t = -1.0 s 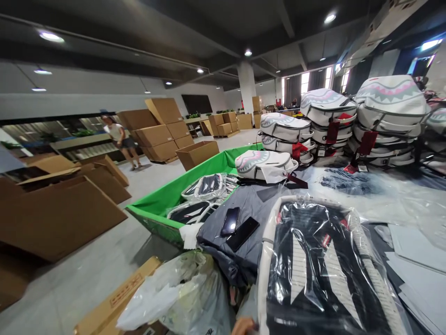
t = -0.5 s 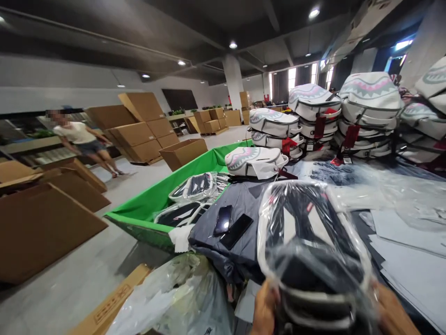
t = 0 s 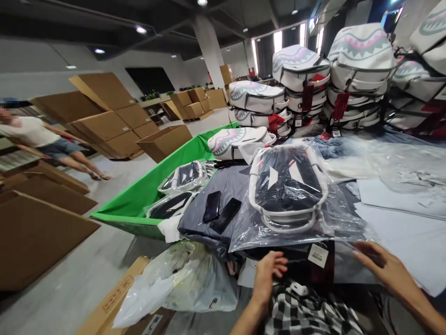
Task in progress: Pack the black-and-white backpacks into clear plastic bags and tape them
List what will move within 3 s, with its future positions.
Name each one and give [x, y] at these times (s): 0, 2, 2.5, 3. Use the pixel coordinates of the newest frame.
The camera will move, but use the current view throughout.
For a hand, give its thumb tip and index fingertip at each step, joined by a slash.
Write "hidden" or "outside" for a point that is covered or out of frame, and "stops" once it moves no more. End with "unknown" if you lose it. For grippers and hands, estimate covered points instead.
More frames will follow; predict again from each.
clear plastic bag: [293, 203] [305, 201] [304, 202] [300, 201]
left hand: [274, 248]/[279, 248] [331, 219]/[340, 210] [347, 188]/[352, 181] [289, 227]/[288, 211]
right hand: [352, 247]/[354, 245] [374, 182]/[363, 179] [375, 238]/[367, 218] [323, 250]/[312, 245]

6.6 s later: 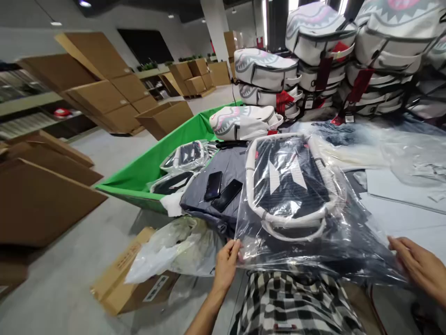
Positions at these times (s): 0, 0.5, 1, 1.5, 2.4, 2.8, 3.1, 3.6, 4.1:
clear plastic bag: [300, 207] [298, 204] [297, 192] [299, 195] [288, 189] [291, 190] [289, 189] [297, 191] [289, 187]
strip of clear tape: hidden hidden hidden hidden hidden hidden outside [418, 211] [298, 177]
left hand: [242, 238]/[242, 249] [235, 255]/[239, 248] [235, 229]/[238, 236] [297, 240]/[291, 227] [288, 214]/[283, 218] stops

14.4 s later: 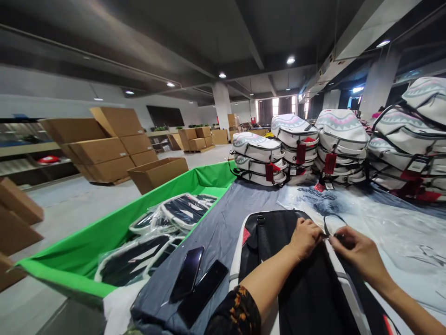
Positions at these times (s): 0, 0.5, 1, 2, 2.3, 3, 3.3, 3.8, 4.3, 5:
black-and-white backpack: [300, 279] [296, 285] [301, 294] [288, 281] [295, 306] [292, 290] [286, 281] [284, 282] [285, 280] [289, 277]
left hand: [323, 236]/[322, 235] [333, 252]/[331, 215] [316, 240]/[315, 245] [266, 236]/[264, 219] [270, 258]/[268, 247] [281, 244]/[272, 224] [279, 244]/[274, 231] [279, 237]/[272, 222] [279, 236]/[273, 223] [278, 232]/[275, 221]
right hand: [326, 234]/[332, 235] [356, 243]/[355, 247] [324, 219]/[324, 208] [284, 233]/[285, 220] [293, 252]/[289, 243] [292, 221]/[285, 214] [291, 222]/[286, 217] [288, 224]/[286, 224] [288, 226]/[284, 221] [287, 226]/[282, 224]

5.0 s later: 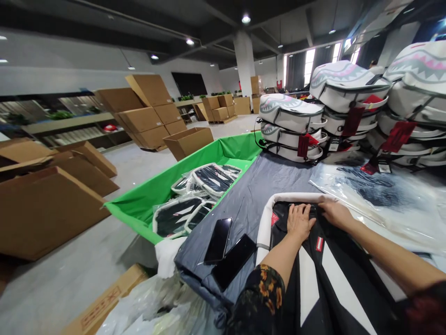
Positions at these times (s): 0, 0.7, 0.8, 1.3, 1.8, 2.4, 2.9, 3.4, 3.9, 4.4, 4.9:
black-and-white backpack: [317, 261] [306, 252] [310, 252] [307, 259] [317, 280] [313, 264] stops
white shark-print backpack: hidden hidden hidden [348, 171] [348, 171] [348, 171] [331, 166] [288, 170] stops
clear plastic bag: [380, 200] [380, 200] [380, 200] [380, 200] [380, 200] [380, 200] [380, 200] [380, 200] [411, 199] outside outside
left hand: [313, 217]/[309, 204] [342, 321]/[328, 313] [330, 291]/[326, 288] [311, 269]/[319, 253] outside/[328, 301] [345, 277]/[334, 242] [339, 278]/[332, 241] [337, 279]/[332, 243] [340, 279]/[334, 241] [357, 304]/[343, 266] outside/[360, 263]
right hand: [325, 212]/[318, 208] [312, 250]/[303, 238] [319, 246]/[308, 235] [310, 316]/[311, 318] [335, 290]/[321, 276] [385, 218]/[371, 215] [330, 168]/[327, 171] [296, 175]/[297, 171] [378, 193]/[375, 198] outside/[436, 197] outside

